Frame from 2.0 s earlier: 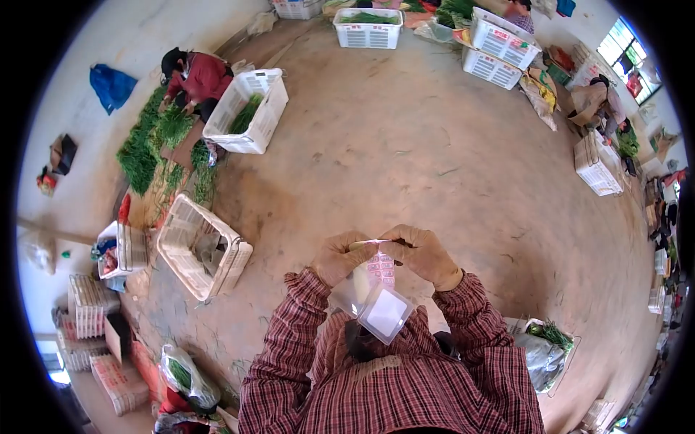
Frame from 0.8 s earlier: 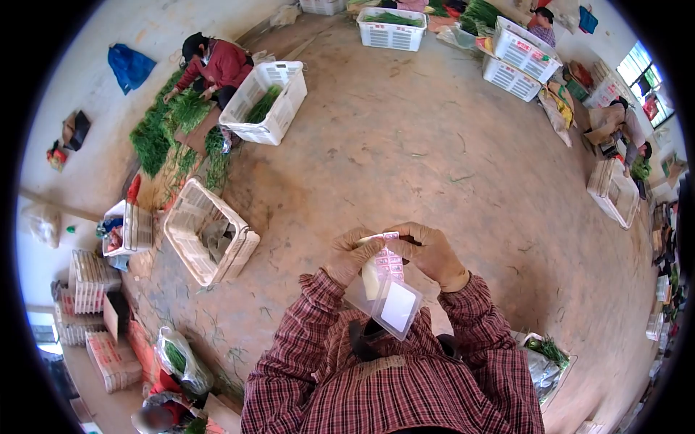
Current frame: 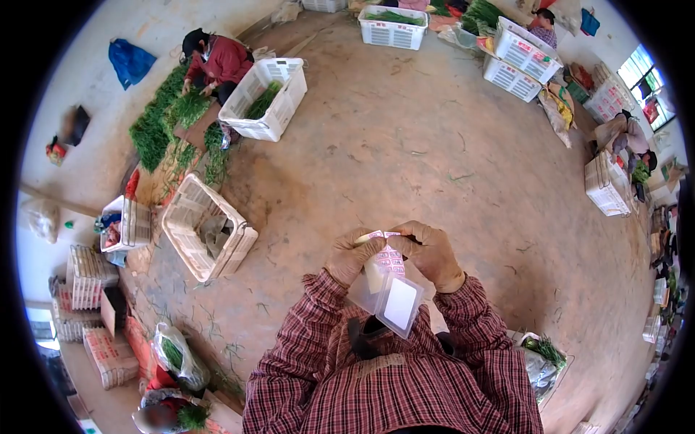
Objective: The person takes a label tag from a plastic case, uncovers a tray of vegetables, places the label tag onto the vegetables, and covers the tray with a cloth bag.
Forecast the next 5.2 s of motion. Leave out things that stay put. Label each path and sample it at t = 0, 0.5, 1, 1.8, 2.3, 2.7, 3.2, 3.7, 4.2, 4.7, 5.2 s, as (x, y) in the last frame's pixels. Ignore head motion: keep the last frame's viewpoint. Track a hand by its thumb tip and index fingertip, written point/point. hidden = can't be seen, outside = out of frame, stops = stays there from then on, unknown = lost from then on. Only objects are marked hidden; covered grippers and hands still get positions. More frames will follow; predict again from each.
clear plastic case: (387, 299) (389, 302) (394, 295) (388, 294) (386, 293) (383, 289) (390, 292) (390, 305) (383, 301) (369, 301) (304, 283)
yellow label sheet with pink stickers: (382, 255) (384, 255) (384, 249) (387, 247) (384, 244) (384, 242) (382, 238) (377, 249) (362, 249) (347, 251) (285, 239)
left hand: (382, 241)/(383, 240) (386, 246)/(386, 243) (389, 243)/(390, 240) (389, 244)/(387, 241) (387, 245)/(387, 239) (385, 242)/(384, 235) (388, 240)/(389, 233) (383, 251)/(385, 243) (368, 251)/(369, 240) (356, 252)/(357, 242) (292, 237)/(296, 231)
right hand: (392, 241)/(390, 236) (397, 249)/(397, 241) (397, 245)/(398, 240) (400, 250)/(404, 241) (402, 252)/(404, 244) (405, 250)/(405, 243) (404, 244)/(401, 241) (393, 251)/(391, 248) (384, 247)/(380, 247) (362, 248)/(362, 248) (303, 231)/(304, 233)

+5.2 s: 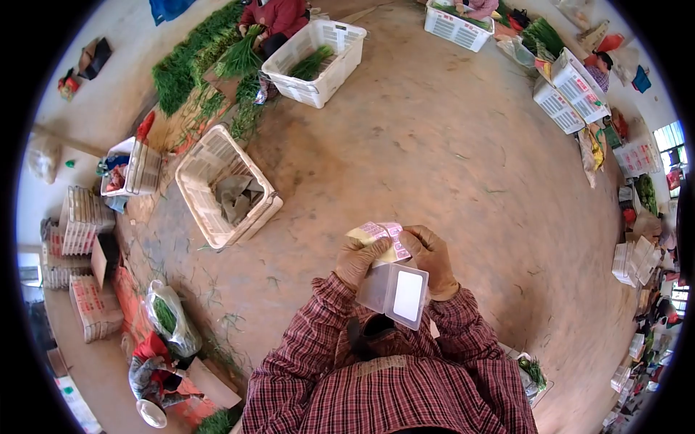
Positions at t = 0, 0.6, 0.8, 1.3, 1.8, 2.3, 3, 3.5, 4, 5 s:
clear plastic case: (393, 294) (350, 240) (347, 211) (328, 131) (253, 88) (196, 99) (200, 85) (196, 80) (193, 97) (281, 158)
yellow label sheet with pink stickers: (376, 240) (333, 187) (322, 165) (294, 105) (234, 86) (185, 101) (190, 99) (187, 96) (178, 126) (262, 208)
narrow pink and yellow label strip: hidden (352, 185) (341, 155) (307, 91) (243, 48) (214, 68) (218, 71) hidden hidden hidden
left hand: (388, 241)/(390, 233) (343, 189)/(348, 182) (334, 164)/(337, 157) (308, 107)/(308, 108) (237, 81)/(237, 82) (186, 95)/(188, 97) (192, 97)/(195, 97) (186, 92)/(191, 93) (177, 117)/(181, 116) (293, 158)/(292, 164)
right hand: (403, 236)/(398, 237) (355, 184)/(354, 188) (348, 149)/(347, 156) (311, 89)/(311, 97) (241, 49)/(243, 54) (215, 65)/(218, 70) (219, 69)/(223, 71) (195, 87)/(200, 91) (177, 125)/(182, 129) (259, 209)/(265, 213)

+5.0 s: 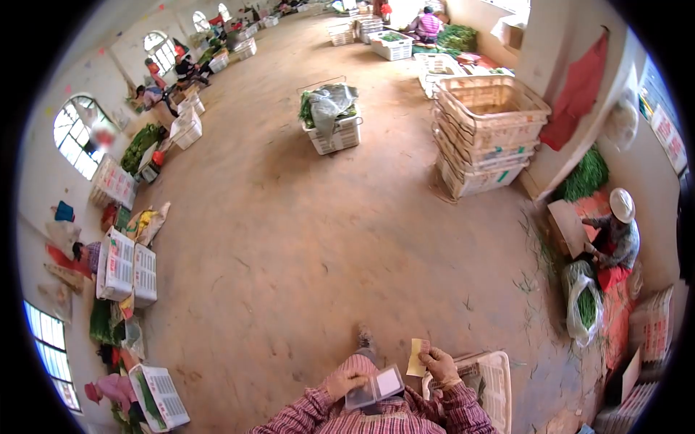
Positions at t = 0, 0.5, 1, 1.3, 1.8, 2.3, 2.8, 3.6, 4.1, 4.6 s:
clear plastic case: (375, 387) (370, 250) (384, 152) (373, 127) (370, 92) (374, 68) (367, 55) (372, 35) (373, 39) (365, 35)
yellow label sheet with pink stickers: (418, 357) (400, 241) (381, 138) (375, 117) (379, 78) (383, 55) (372, 48) (378, 36) (368, 38) (359, 35)
left hand: (365, 381)/(369, 378) (357, 248)/(359, 241) (374, 158)/(374, 157) (367, 131)/(366, 130) (366, 93)/(369, 93) (373, 67)/(376, 69) (365, 53)/(368, 56) (372, 31)/(376, 39) (373, 36)/(373, 41) (364, 34)/(366, 37)
right hand: (420, 356)/(419, 352) (402, 236)/(401, 235) (380, 135)/(375, 134) (374, 114)/(371, 113) (380, 76)/(379, 77) (383, 54)/(382, 56) (372, 46)/(371, 49) (377, 35)/(376, 38) (367, 36)/(366, 39) (359, 34)/(358, 36)

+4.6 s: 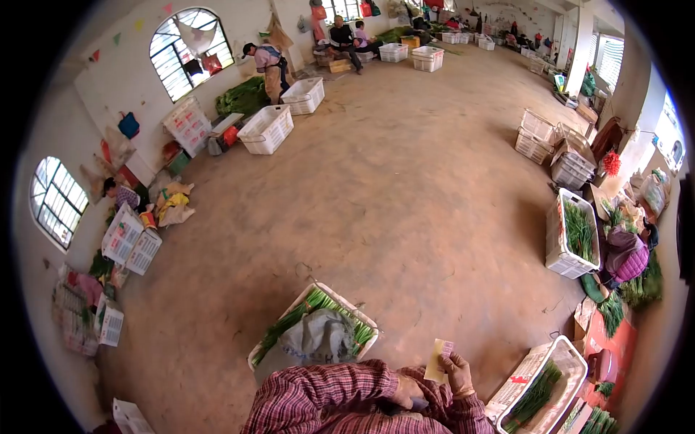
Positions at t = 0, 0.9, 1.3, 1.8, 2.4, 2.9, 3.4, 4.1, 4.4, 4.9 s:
yellow label sheet with pink stickers: (439, 360) (438, 301) (429, 284) (425, 269) (418, 283) (405, 297) (400, 310) (393, 334) (390, 338) (376, 345)
left hand: (411, 407)/(417, 403) (443, 362)/(442, 356) (435, 354)/(433, 347) (433, 348)/(427, 342) (410, 311)/(409, 305) (393, 290)/(390, 290) (404, 306)/(391, 292) (392, 328)/(393, 330) (389, 335)/(389, 334) (385, 352)/(379, 345)
right hand: (442, 357)/(438, 353) (438, 296)/(433, 298) (431, 279)/(424, 280) (430, 262)/(421, 265) (422, 281)/(411, 273) (421, 297)/(409, 278) (418, 300)/(403, 286) (401, 324)/(397, 316) (397, 331)/(394, 322) (385, 345)/(385, 337)

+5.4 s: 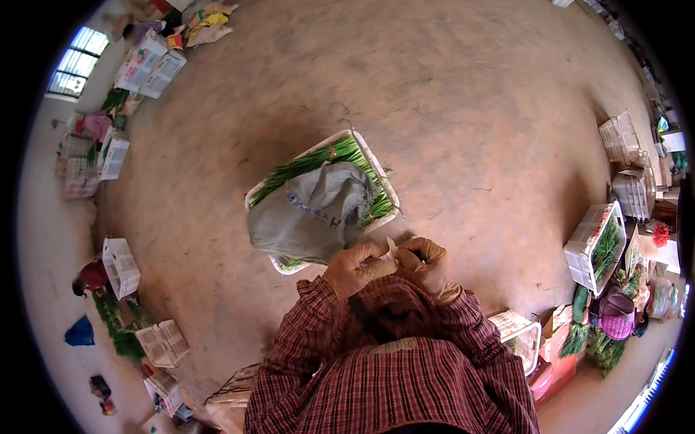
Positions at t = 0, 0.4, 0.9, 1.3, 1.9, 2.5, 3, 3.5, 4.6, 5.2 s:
yellow label sheet with pink stickers: (384, 260) (339, 231) (328, 199) hidden hidden hidden (311, 314) (319, 327) (281, 237) hidden
grey woven cloth bag: (311, 213) (311, 213) (316, 210) (296, 271) (296, 286) (302, 297) (309, 291) (310, 302) (324, 258) (337, 252)
left hand: (384, 265)/(384, 259) (330, 231)/(328, 230) (317, 197)/(314, 197) (294, 287)/(290, 286) (295, 304)/(292, 304) (300, 314)/(298, 313) (300, 303)/(298, 306) (306, 321)/(305, 323) (271, 237)/(270, 237) (303, 163)/(298, 154)
right hand: (399, 257)/(398, 252) (398, 240)/(398, 239) (384, 241)/(386, 241) (353, 196)/(357, 197) (353, 179)/(357, 179) (353, 181)/(356, 179) (341, 216)/(343, 209) (291, 237)/(297, 236) (337, 233)/(345, 233) (316, 153)/(318, 142)

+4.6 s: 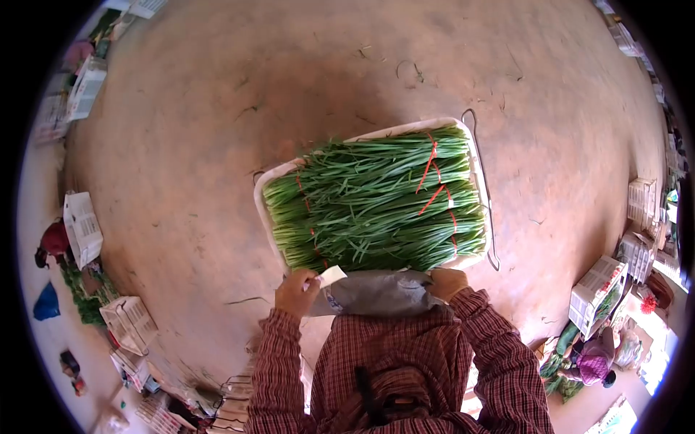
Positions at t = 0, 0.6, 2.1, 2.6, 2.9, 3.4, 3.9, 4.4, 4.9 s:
yellow label sheet with pink stickers: (330, 277) hidden hidden hidden hidden (314, 261) stops
grey woven cloth bag: (375, 294) (392, 286) (392, 286) (392, 286) (392, 286) (392, 286) (392, 286) (392, 286) (381, 301)
left hand: (320, 282)/(314, 279) (396, 163)/(386, 139) (341, 168)/(329, 157) (318, 211)/(304, 195) (316, 209)/(303, 194) (349, 250)/(331, 236) (347, 253)/(327, 245) (361, 294)/(345, 276) (372, 328)/(370, 315)
right hand: (423, 286)/(430, 282) (414, 147)/(419, 128) (414, 150)/(417, 134) (406, 204)/(407, 183) (402, 201)/(403, 181) (446, 220)/(449, 200) (444, 220)/(447, 201) (473, 213)/(479, 205) (476, 190)/(473, 189)

